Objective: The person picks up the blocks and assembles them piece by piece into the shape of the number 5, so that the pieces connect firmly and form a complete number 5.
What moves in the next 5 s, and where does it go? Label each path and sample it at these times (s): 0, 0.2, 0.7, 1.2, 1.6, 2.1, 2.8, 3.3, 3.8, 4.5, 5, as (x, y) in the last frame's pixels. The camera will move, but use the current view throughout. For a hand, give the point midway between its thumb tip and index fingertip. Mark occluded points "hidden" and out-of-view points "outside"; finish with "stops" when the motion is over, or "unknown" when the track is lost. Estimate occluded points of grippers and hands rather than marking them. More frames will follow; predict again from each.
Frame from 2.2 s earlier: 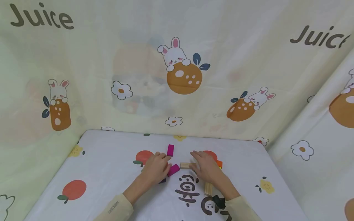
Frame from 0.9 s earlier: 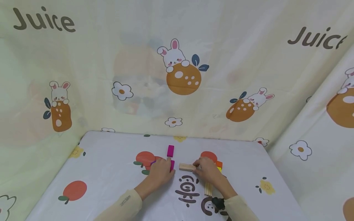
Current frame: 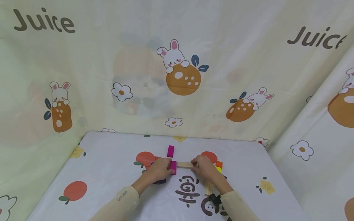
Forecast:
purple rectangular block: (152, 164) (152, 164) (152, 164) (152, 164) hidden hidden (159, 167) (158, 165) (169, 179) (172, 185) (172, 182)
striped wooden block: (209, 188) (209, 188) (209, 188) (209, 188) (209, 188) (209, 188) (209, 187) (208, 184) (201, 183) (199, 185) (198, 187)
left hand: (179, 165) (179, 166) (180, 167) (180, 165) (179, 159) (170, 163) (166, 166) (165, 164) (177, 177) (180, 186) (179, 182)
right hand: (196, 164) (195, 164) (195, 163) (195, 163) (197, 163) (210, 172) (210, 182) (211, 182) (205, 179) (202, 181) (200, 185)

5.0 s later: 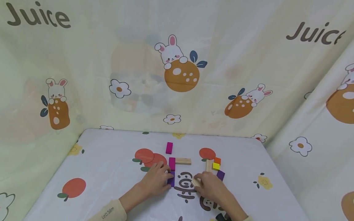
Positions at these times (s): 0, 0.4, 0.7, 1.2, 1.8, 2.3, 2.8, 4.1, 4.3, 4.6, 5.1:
striped wooden block: (196, 184) (196, 186) (197, 189) (196, 189) (193, 190) (191, 193) (191, 198) (192, 201) stops
plain wooden block: (210, 166) (210, 166) (210, 166) (210, 166) (210, 166) (210, 166) (210, 166) (209, 167) (207, 167) (196, 172) (188, 181)
left hand: (178, 179) (178, 178) (179, 172) (179, 177) stops
right hand: (199, 181) (198, 184) (199, 183) (201, 191) (196, 191) (195, 194) (194, 198) (212, 170) (212, 170) (204, 171) (198, 178)

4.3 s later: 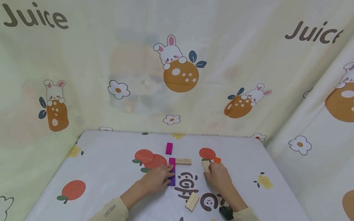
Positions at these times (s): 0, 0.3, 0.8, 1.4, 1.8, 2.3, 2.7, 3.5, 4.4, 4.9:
plain wooden block: (207, 167) (197, 172) (189, 182) (189, 182) (186, 181) stops
yellow cube: (216, 166) (216, 166) (216, 166) (216, 166) (216, 166) (216, 166) (216, 166) (216, 166) (204, 164) (197, 163)
right hand: (212, 170) (204, 171) (198, 178) (199, 180) (197, 179) (194, 178) (194, 178) (221, 167) (210, 164) (203, 162)

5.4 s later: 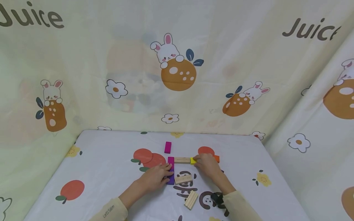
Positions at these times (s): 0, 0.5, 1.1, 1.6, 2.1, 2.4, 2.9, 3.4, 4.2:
orange cube: (217, 159) (217, 159) (216, 159) (216, 159) (216, 159) (213, 159) (201, 170) (199, 176) (196, 177)
right hand: (199, 161) (199, 160) (209, 153) (222, 157) (222, 158) (220, 159) (210, 170) (207, 173) (203, 175)

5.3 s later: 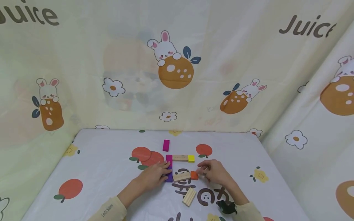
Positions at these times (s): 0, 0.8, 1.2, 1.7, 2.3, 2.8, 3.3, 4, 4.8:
striped wooden block: (189, 196) (189, 197) (189, 197) (194, 193) (194, 193) (194, 188) stops
right hand: (202, 168) (199, 195) (196, 195) (200, 191) (199, 192) (201, 190) (200, 186) stops

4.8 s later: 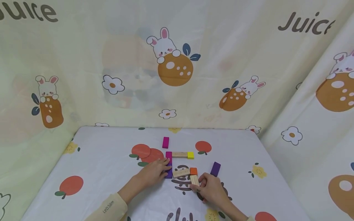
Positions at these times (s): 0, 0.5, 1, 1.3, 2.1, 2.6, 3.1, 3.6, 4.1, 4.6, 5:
dark purple rectangular block: (216, 169) (216, 169) (216, 169) (215, 169) (217, 172) (208, 197) (208, 199) (207, 205) (202, 207) (197, 205) (195, 204)
right hand: (199, 182) (199, 182) (203, 180) (216, 169) (220, 171) (211, 195) (216, 188) (213, 197) (209, 201) (205, 199) (204, 198)

